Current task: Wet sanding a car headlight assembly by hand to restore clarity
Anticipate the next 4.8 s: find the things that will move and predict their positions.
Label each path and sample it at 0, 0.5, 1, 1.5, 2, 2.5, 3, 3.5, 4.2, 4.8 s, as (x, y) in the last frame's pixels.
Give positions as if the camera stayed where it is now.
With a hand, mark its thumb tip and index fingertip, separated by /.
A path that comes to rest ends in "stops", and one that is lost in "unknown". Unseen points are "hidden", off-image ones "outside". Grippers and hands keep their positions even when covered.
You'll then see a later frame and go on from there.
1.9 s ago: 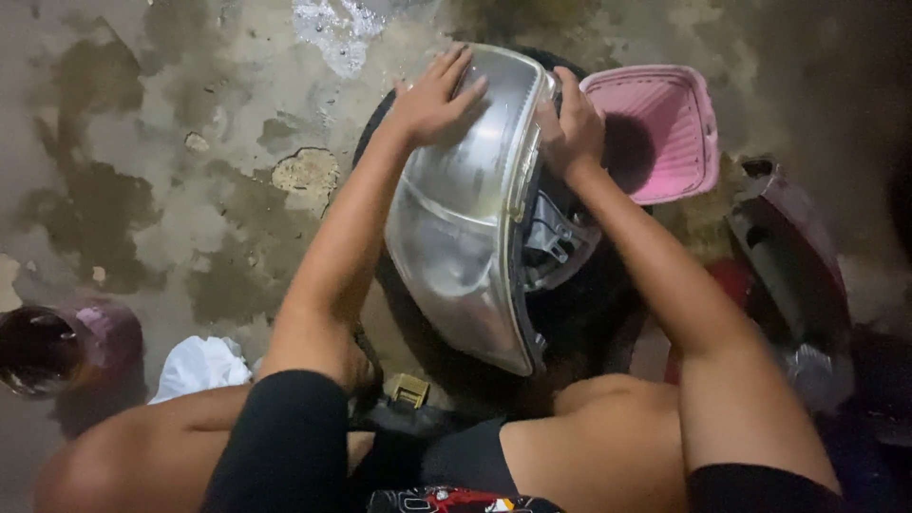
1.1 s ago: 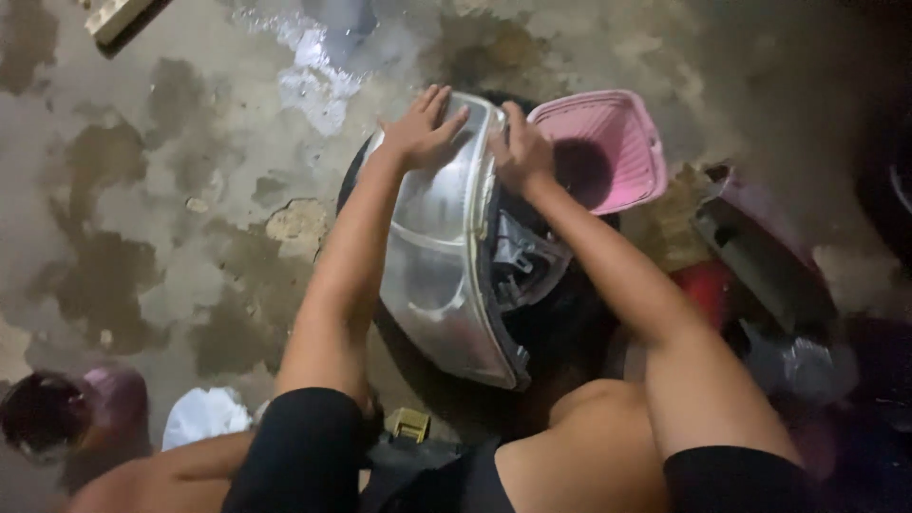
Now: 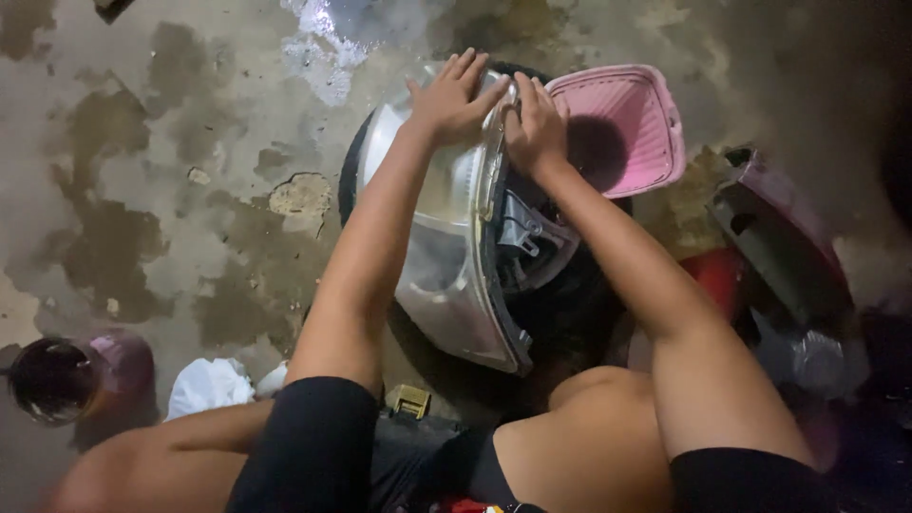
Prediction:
car headlight assembly: (449, 221) (438, 219) (441, 222) (434, 219) (426, 225) (426, 230) (426, 224) (423, 223) stops
small piece of sandpaper: (429, 180) (447, 183) hidden hidden hidden (434, 119) hidden hidden hidden (429, 166)
left hand: (505, 92)/(483, 56) (474, 258)/(459, 188) (518, 105)/(494, 71) (484, 229)/(463, 159) (479, 252)/(454, 177) (478, 172)/(447, 120) (473, 271)/(441, 203) (502, 325)/(454, 257) (497, 254)/(449, 189) (490, 223)/(440, 162)
right hand: (506, 106)/(520, 74) (488, 103)/(505, 77) (494, 100)/(500, 75) (485, 89)/(490, 71) (484, 94)/(487, 77) (483, 94)/(490, 80) (483, 89)/(491, 74) (479, 94)/(490, 72) (484, 83)/(491, 70) (484, 85)/(492, 70)

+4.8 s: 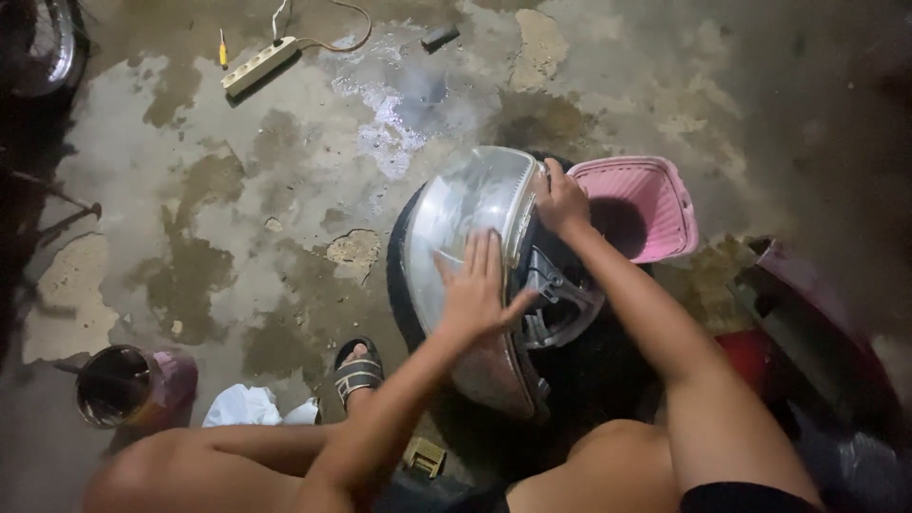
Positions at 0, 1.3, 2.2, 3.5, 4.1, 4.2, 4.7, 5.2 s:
small piece of sandpaper: (486, 237) (501, 191) (483, 227) (495, 230) hidden hidden hidden hidden
left hand: (536, 291)/(496, 234) (533, 239)/(508, 192) (521, 288)/(497, 229) (528, 303)/(508, 231) (558, 199)/(533, 163) (556, 224)/(529, 178) (555, 201)/(535, 165) (530, 292)/(516, 224)
right hand: (539, 176)/(547, 164) (537, 176)/(544, 164) (537, 183)/(543, 172) (536, 182)/(541, 171) (560, 177)/(551, 169) (560, 168)/(548, 171) (557, 171)/(548, 172) (549, 175)/(546, 172)

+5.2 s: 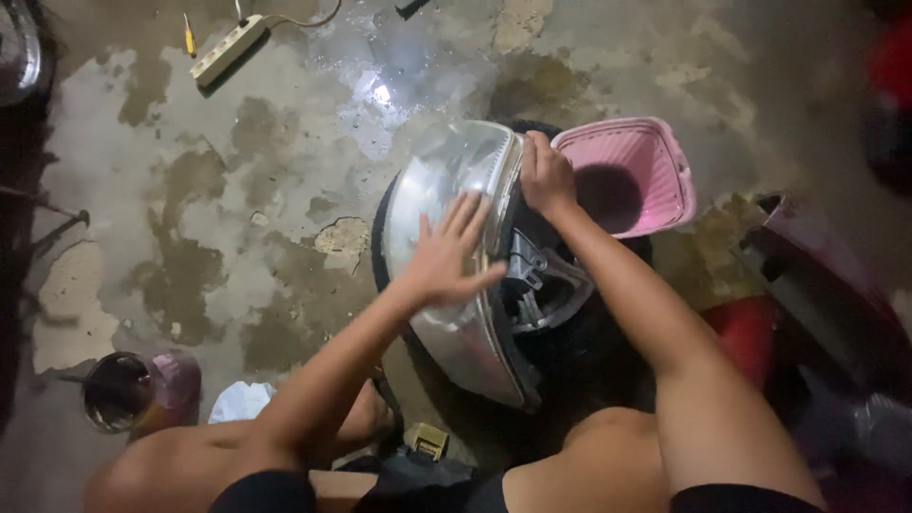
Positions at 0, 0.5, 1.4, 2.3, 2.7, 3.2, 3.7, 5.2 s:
left hand: (508, 270)/(492, 199) (524, 180)/(503, 141) (530, 186)/(505, 146) (531, 188)/(507, 145) (532, 195)/(512, 155) (524, 226)/(503, 171) (524, 196)/(498, 148) (514, 202)/(492, 156)

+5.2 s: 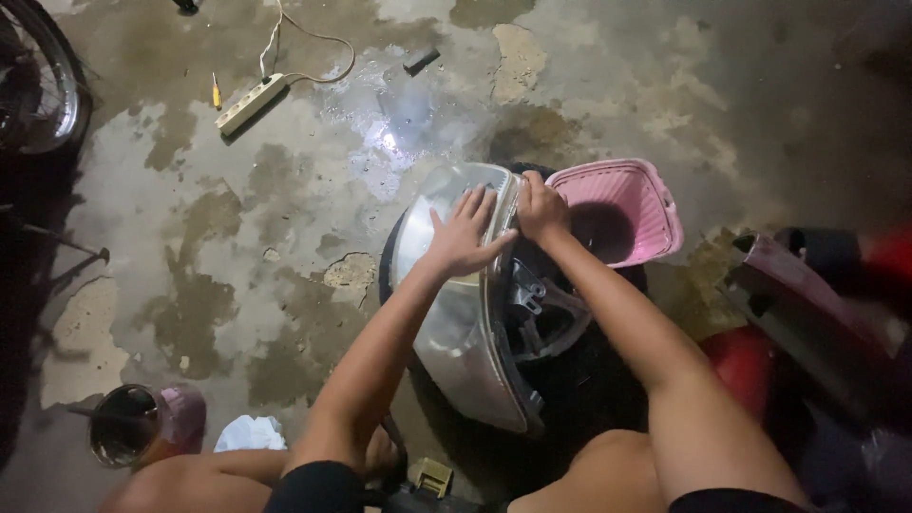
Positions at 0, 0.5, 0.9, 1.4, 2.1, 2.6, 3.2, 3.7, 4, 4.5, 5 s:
small piece of sandpaper: (486, 192) (481, 218) (489, 201) hidden hidden hidden hidden (478, 247) (479, 213) (467, 255) (480, 206)
left hand: (513, 234)/(493, 193) (510, 272)/(491, 219) (519, 252)/(499, 201) (521, 245)/(503, 198) (509, 270)/(492, 219) (514, 271)/(495, 218) (523, 238)/(502, 196) (504, 314)/(490, 250) (506, 260)/(489, 213) (495, 315)/(475, 254) (513, 254)/(488, 207)

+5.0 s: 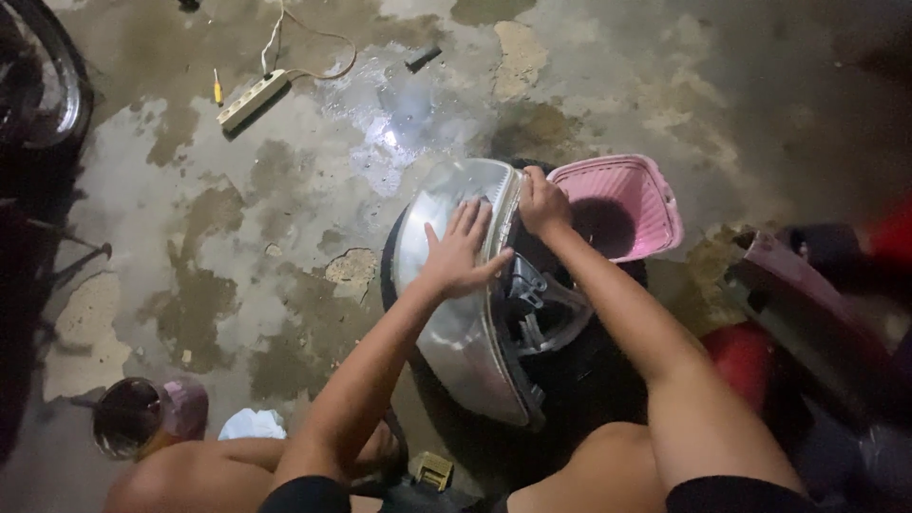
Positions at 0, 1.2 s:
left hand: (512, 252)/(488, 205) (519, 284)/(505, 227)
right hand: (527, 180)/(527, 176) (571, 175)/(566, 176)

